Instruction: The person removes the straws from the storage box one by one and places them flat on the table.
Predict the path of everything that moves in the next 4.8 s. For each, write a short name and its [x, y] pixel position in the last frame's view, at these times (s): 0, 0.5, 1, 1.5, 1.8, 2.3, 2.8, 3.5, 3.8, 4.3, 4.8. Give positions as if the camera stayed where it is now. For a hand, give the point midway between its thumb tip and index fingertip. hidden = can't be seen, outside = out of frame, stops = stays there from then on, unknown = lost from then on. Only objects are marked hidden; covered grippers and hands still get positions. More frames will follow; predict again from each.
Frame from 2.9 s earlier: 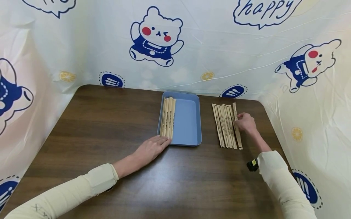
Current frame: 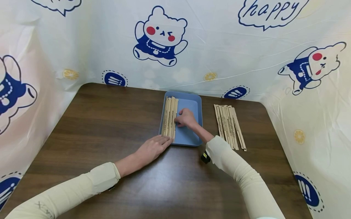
paper-wrapped straw: [175, 119] [178, 120] [180, 121] [183, 120] [190, 116] [218, 115] [237, 125] [240, 128] stops
right hand: [172, 118] [175, 120] [176, 120] [179, 118] [185, 113] [212, 111] [230, 122] [234, 126] [232, 125] [215, 118] [193, 138]

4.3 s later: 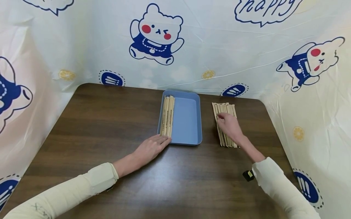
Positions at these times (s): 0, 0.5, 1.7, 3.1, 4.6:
left hand: [161, 143] [161, 142] [162, 142] [167, 114] [168, 113]
right hand: [214, 117] [191, 137] [189, 144] stops

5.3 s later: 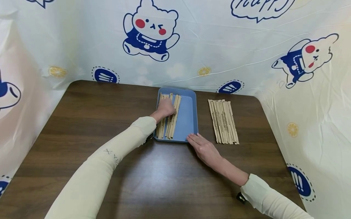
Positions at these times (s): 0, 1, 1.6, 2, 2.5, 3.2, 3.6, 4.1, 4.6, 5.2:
paper-wrapped straw: [167, 116] [166, 117] [168, 111] [157, 107] [144, 110] [134, 117] stops
left hand: [166, 111] [167, 111] [163, 107] [155, 99] [140, 101] [130, 109] [129, 110] [128, 111] [132, 106] [159, 102]

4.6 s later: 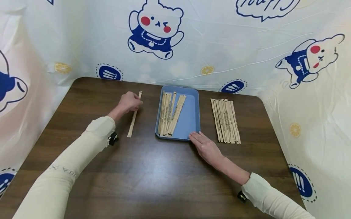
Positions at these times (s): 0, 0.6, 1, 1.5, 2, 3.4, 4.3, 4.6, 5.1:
paper-wrapped straw: [175, 114] [175, 114] [175, 114] [175, 114] [176, 114] [168, 105] [142, 109] [136, 110] [133, 111]
left hand: [136, 104] [162, 100] [166, 106] [167, 109] [168, 110] [162, 100] [138, 103] [132, 105] [129, 106]

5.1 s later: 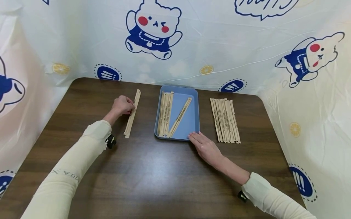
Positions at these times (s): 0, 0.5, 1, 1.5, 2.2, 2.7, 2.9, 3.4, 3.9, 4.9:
paper-wrapped straw: [180, 116] [180, 116] [180, 116] [180, 116] [181, 116] [181, 116] [181, 116] [177, 116] [170, 106] [139, 106]
left hand: [128, 107] [132, 103] [155, 101] [172, 107] [176, 113] [173, 114] [173, 113] [173, 113] [165, 101] [134, 100]

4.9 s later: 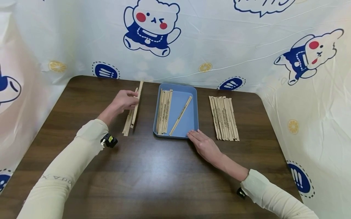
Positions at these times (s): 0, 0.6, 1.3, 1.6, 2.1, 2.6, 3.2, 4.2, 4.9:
paper-wrapped straw: [137, 104] [127, 110] stops
left hand: [133, 98] [124, 105] [127, 97] [142, 94] [163, 98] [174, 105] [178, 110] [175, 111] [175, 108]

